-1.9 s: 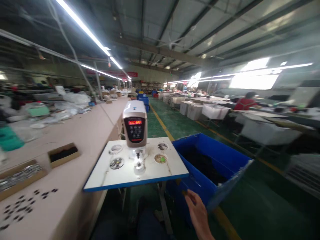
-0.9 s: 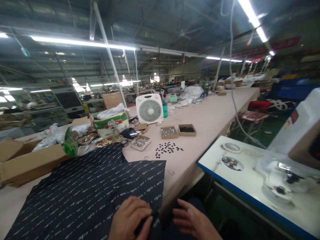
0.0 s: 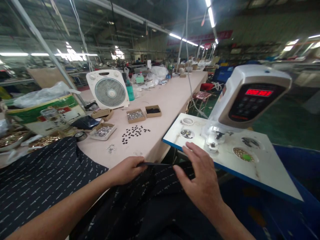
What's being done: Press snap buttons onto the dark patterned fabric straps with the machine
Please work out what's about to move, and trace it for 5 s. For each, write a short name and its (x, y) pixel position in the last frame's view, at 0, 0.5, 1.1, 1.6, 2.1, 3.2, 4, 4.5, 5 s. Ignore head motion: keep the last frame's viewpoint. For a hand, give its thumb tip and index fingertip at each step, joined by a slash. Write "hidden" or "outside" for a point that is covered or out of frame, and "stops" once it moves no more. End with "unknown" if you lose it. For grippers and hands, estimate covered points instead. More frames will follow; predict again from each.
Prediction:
dark patterned fabric piece: (147, 203) (154, 201) (170, 209) (165, 208) (165, 207) (164, 204) hidden hidden hidden
black snap button cap: hidden hidden hidden hidden hidden hidden hidden (141, 132) (146, 139)
left hand: (144, 167)/(145, 171) (140, 169)/(142, 168) (166, 180)/(166, 175) (164, 188)/(162, 188) (164, 186)/(163, 187) (162, 192)/(165, 188) (176, 189)/(174, 188) unknown
right hand: (178, 167)/(181, 149) (171, 173)/(164, 172) (171, 183)/(170, 180) (170, 174)/(170, 176) (168, 181)/(168, 177) (172, 190)/(169, 181) (154, 146)/(155, 147) (142, 133)/(141, 135) (148, 139)/(148, 141)

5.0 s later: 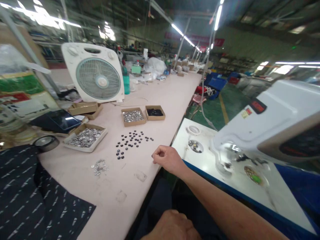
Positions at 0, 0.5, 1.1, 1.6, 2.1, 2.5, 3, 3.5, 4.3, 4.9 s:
black snap button cap: (153, 157) outside outside outside hidden hidden hidden hidden hidden hidden
right hand: (155, 157)/(155, 159) outside outside outside outside outside outside outside outside outside

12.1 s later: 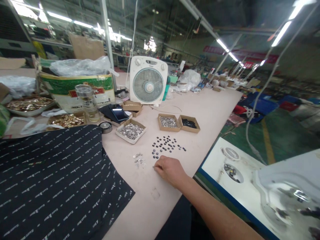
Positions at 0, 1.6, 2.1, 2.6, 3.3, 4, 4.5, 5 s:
small silver snap part: (154, 167) (300, 217) (299, 216) hidden hidden hidden hidden hidden
right hand: (156, 168)/(156, 171) (309, 221)/(309, 220) (312, 220)/(307, 218) outside outside (308, 239)/outside (297, 216)/(289, 219) (291, 214)/(284, 216)

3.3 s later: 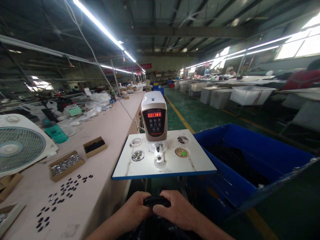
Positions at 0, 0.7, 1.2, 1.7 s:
dark patterned fabric piece: (156, 220) (160, 189) (159, 182) (160, 183)
left hand: (156, 212)/(149, 211) (160, 166)/(161, 168) (158, 156)/(158, 158) (158, 156)/(156, 158)
right hand: (157, 208)/(162, 210) (160, 162)/(163, 167) (159, 152)/(161, 155) (159, 153)/(161, 155)

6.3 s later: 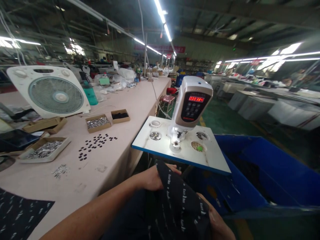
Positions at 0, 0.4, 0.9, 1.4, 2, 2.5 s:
dark patterned fabric piece: (178, 207) (178, 196) (159, 201) (163, 196) (152, 209) (155, 193)
left hand: (173, 188)/(178, 183) (155, 160)/(151, 163) (153, 200)/(156, 178) (146, 167)/(150, 170) (144, 195)/(147, 193) (143, 188)/(151, 157)
right hand: (207, 211)/(193, 209) (205, 180)/(216, 167) (159, 171)/(159, 172) (160, 177)/(162, 181) (155, 187)/(157, 185) (152, 182)/(153, 183)

